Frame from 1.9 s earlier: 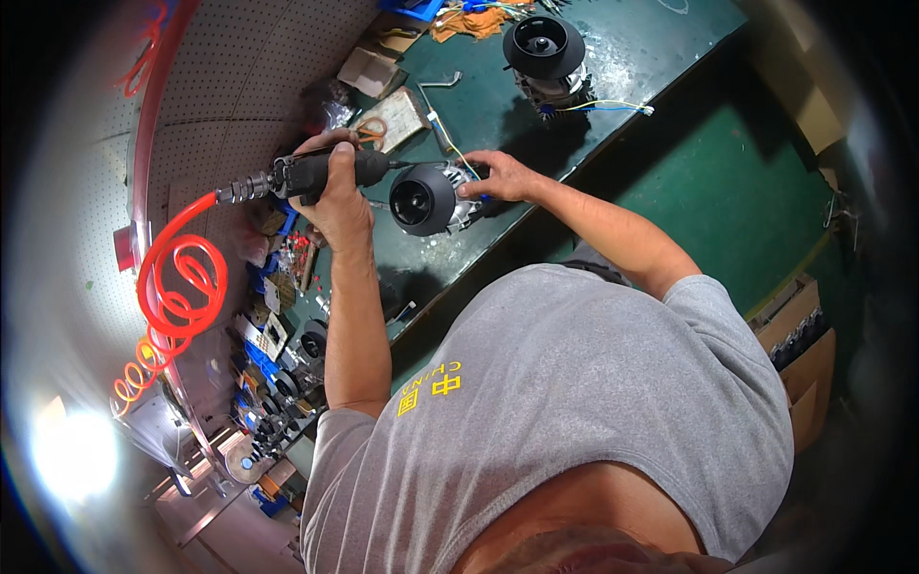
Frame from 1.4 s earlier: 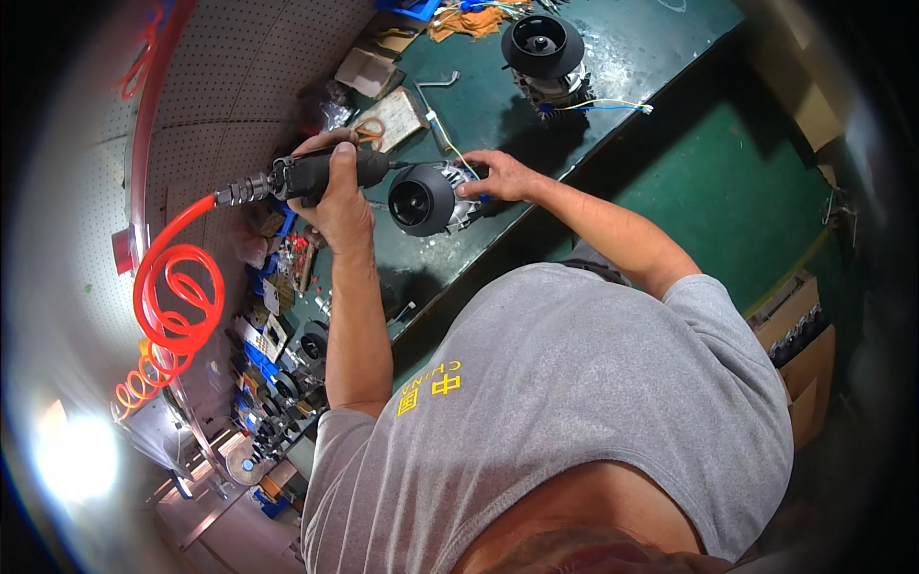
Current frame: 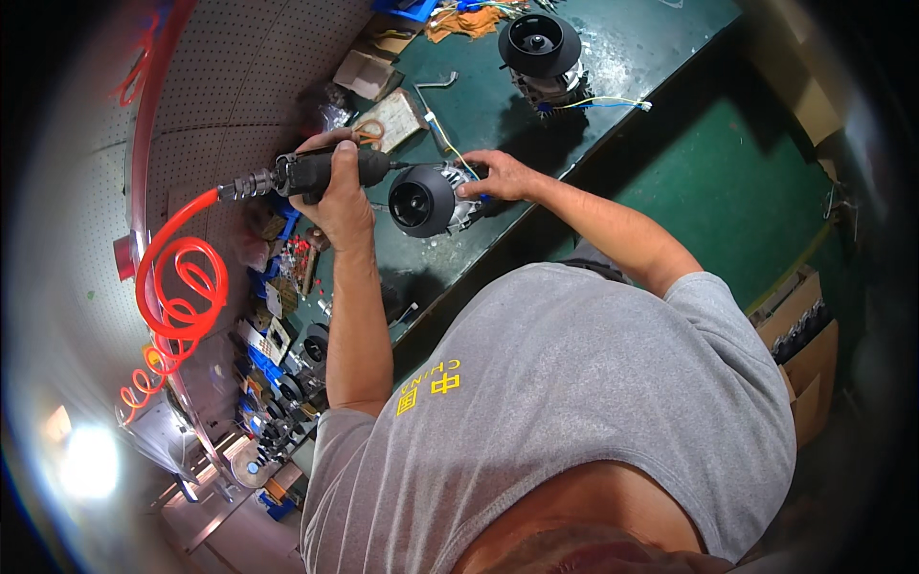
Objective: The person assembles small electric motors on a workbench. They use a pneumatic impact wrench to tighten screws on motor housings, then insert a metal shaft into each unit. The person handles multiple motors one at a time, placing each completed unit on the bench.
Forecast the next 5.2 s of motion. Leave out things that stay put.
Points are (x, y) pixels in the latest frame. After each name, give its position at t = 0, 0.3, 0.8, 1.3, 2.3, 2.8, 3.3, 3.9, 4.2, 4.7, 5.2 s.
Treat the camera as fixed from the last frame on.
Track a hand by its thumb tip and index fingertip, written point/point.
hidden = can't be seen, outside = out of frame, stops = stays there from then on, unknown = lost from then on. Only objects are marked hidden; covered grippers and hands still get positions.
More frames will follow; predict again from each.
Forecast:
black pneumatic impact wrench: (329, 171) (308, 166) (308, 183) (234, 295) (253, 280) (254, 284) (274, 228) (279, 250) (267, 319) (301, 320) (323, 283)
left hand: (350, 145)/(341, 133) (381, 133)/(377, 123) (389, 137)/(383, 134) (274, 210)/(269, 204) (299, 214)/(293, 210) (300, 216)/(293, 212) (339, 182)/(330, 170) (340, 196)/(331, 185) (311, 255)/(305, 248) (341, 265)/(325, 259) (388, 244)/(381, 236)
right hand: (461, 194)/(457, 165) (462, 191)/(451, 162) (468, 187)/(460, 163) (481, 193)/(477, 163) (487, 194)/(484, 167) (480, 197)/(479, 168) (483, 194)/(481, 171) (481, 189)/(482, 174) (475, 198)/(470, 167) (471, 202)/(464, 172) (469, 199)/(464, 163)

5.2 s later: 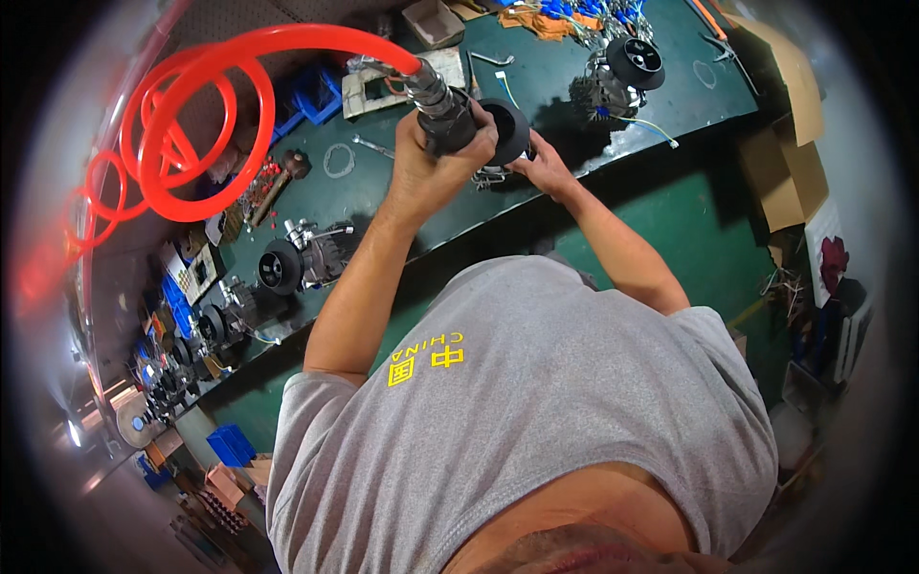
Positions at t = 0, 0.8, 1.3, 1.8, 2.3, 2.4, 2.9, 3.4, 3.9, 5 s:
black pneumatic impact wrench: (448, 122) (342, 133) (379, 142) (374, 148) (369, 153) stops
electric motor with black fan housing: (501, 143) (480, 143) (493, 144) (493, 144) (493, 144) (493, 144) (488, 144) (321, 249) stops
electric motor with black fan housing: (620, 75) (620, 75) (620, 75) (624, 80) (609, 78) (508, 144) stops
electric motor with black fan housing: (302, 261) (302, 261) (302, 261) (302, 261) (302, 261) (302, 261) (302, 261) (307, 258) (330, 236) (255, 292)
left hand: (494, 136)/(490, 126) (341, 114)/(334, 119) (367, 123)/(366, 125) (652, 69)/(608, 44) (594, 43)/(610, 7) (541, 68)/(526, 27) (495, 140)/(517, 76) (295, 235)/(267, 213) (290, 259)/(269, 245) (218, 307)/(205, 311)
right hand: (504, 162)/(508, 129) (500, 167)/(503, 136) (584, 143)/(596, 136) (605, 97)/(636, 87) (611, 102)/(645, 90) (635, 121)/(651, 110) (505, 159)/(515, 127) (547, 201)/(546, 198) (333, 259)/(332, 222) (257, 300)/(257, 275)

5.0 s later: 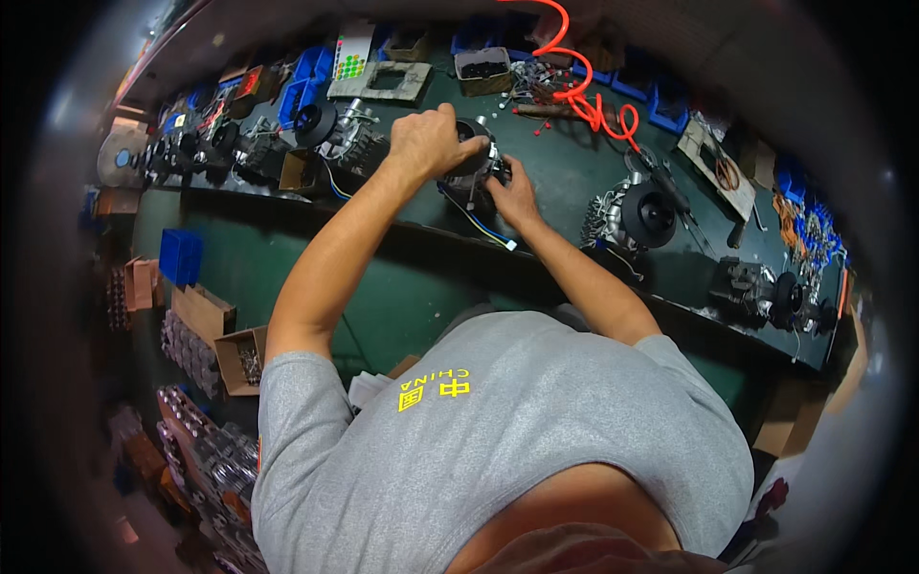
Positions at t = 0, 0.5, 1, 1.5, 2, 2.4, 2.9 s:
electric motor with black fan housing: (468, 162) (477, 164) (464, 165) (473, 161) (451, 154) stops
electric motor with black fan housing: (339, 136) (339, 136) (339, 136) (339, 136) (333, 139) (353, 130) (359, 135)
left hand: (483, 141)/(441, 122) (447, 163)/(466, 121) (459, 162)/(442, 126) (461, 162)/(458, 123) (325, 117)/(305, 102) (304, 131)/(324, 94) (317, 136)/(322, 105)
right hand: (486, 176)/(504, 155) (484, 180)/(500, 160) (481, 182)/(498, 162) (484, 180)/(498, 161) (411, 192)/(416, 191) (354, 149)/(385, 126) (361, 150)/(387, 125)

